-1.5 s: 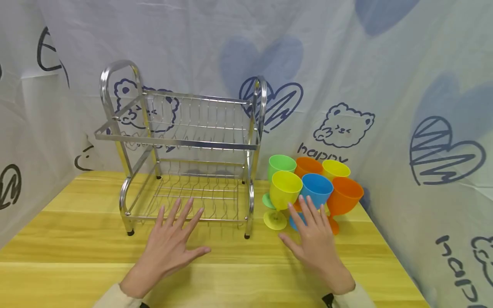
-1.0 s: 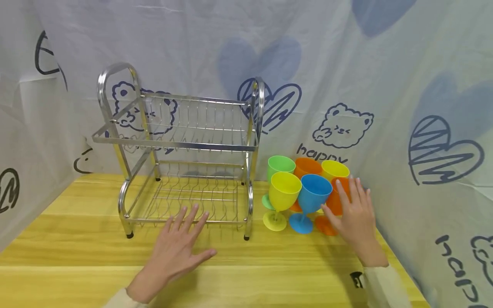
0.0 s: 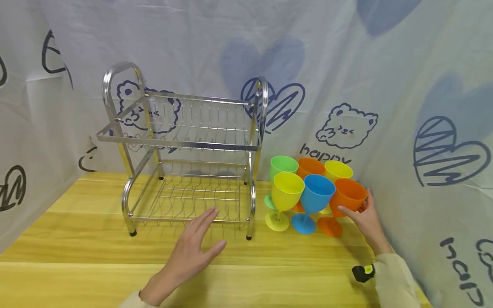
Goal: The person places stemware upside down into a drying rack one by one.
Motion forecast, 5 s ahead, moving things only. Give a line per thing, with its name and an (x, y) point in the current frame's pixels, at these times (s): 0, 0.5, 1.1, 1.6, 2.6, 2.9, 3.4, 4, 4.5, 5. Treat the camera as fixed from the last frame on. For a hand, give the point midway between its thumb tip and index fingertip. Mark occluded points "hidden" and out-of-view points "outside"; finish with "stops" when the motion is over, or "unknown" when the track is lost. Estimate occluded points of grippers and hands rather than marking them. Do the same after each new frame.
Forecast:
orange plastic goblet: (346, 199) (351, 206) (341, 212) (315, 216) (282, 216) (282, 218) (284, 209) (284, 195) stops
left hand: (222, 221) (214, 214) (229, 204) (252, 201) (269, 208) (271, 212) (263, 201) (250, 192) stops
right hand: (348, 193) (346, 200) (336, 205) (309, 208) (270, 215) (271, 218) (280, 211) (293, 196) (285, 185) (285, 184)

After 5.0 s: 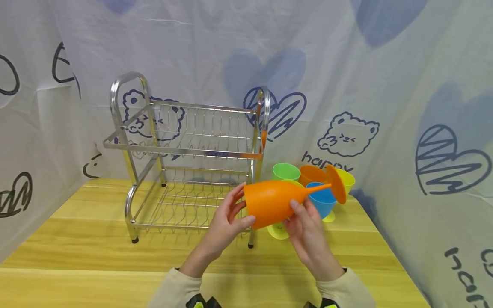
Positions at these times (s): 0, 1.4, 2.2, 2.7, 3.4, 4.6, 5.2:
orange plastic goblet: (285, 199) (309, 172) (264, 118) (214, 100) (162, 99) (156, 120) (155, 119)
left hand: (250, 196) (125, 127) (129, 129) stops
right hand: (287, 191) (308, 166) (262, 112) (212, 95) (161, 95) (155, 117) (157, 120)

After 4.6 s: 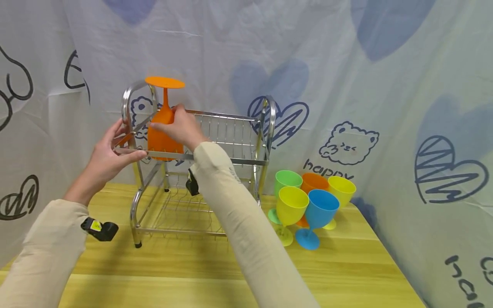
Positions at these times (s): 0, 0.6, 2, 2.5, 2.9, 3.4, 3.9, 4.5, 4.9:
blue plastic goblet: (319, 212) (319, 212) (319, 212) (319, 212) (319, 212) (319, 212) (332, 210) (335, 211) (339, 209)
left hand: (137, 135) (138, 135) (133, 166) (169, 186) (189, 201) (206, 212) (213, 215) (217, 209) (217, 205)
right hand: (164, 122) (166, 126) (270, 146) (306, 178) (321, 190) (324, 203) (319, 207) (324, 209) (327, 208)

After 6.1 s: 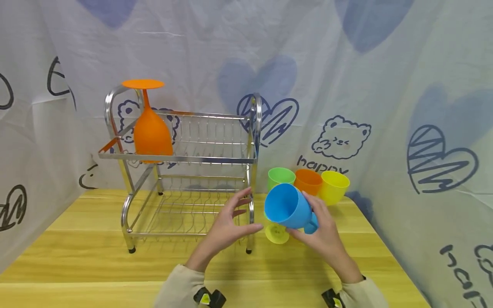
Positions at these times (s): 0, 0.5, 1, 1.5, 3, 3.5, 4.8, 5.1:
blue plastic goblet: (292, 210) (282, 213) (283, 215) (279, 201) (293, 206) (294, 204) (273, 143) (255, 125)
left hand: (255, 204) (263, 203) (264, 205) (250, 197) (189, 189) (113, 147) (120, 137) (120, 137)
right hand: (291, 209) (275, 215) (272, 217) (283, 212) (295, 199) (296, 198) (279, 140) (264, 123)

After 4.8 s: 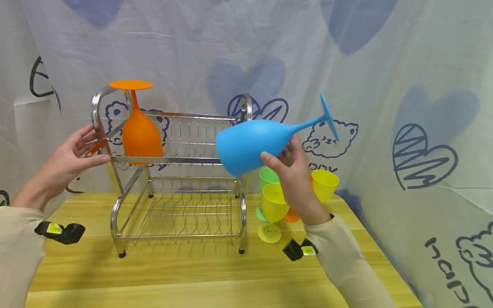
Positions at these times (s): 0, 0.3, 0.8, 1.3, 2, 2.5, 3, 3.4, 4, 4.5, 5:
blue plastic goblet: (262, 142) (244, 125) (216, 113) (197, 109) (183, 129) (182, 132) stops
left hand: (108, 139) (108, 139) (107, 140) (108, 140) (107, 141) (108, 142) (109, 142) (108, 152) (112, 177) (139, 194) (173, 207)
right hand: (268, 139) (253, 123) (225, 111) (204, 108) (184, 125) (185, 127) (191, 117) (230, 120) (278, 154) (285, 186) (280, 203)

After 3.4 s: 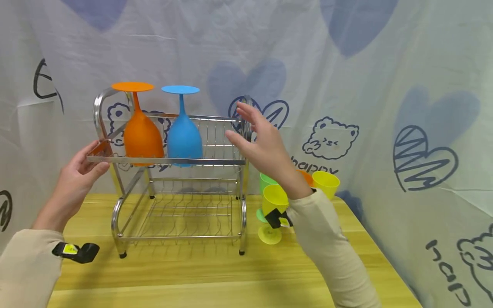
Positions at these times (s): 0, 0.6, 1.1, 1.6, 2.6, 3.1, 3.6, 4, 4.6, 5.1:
yellow plastic goblet: (273, 203) (273, 203) (273, 203) (275, 207) (276, 211) (274, 218) (270, 226) (264, 236) (265, 236) (261, 222)
left hand: (110, 153) (114, 178) (141, 195) (175, 207) (192, 218) (208, 220) (236, 224) (245, 229) (247, 227) (234, 217)
right hand: (231, 122) (278, 156) (286, 187) (280, 204) (274, 209) (274, 215) (267, 224) (259, 232) (260, 233) (270, 226)

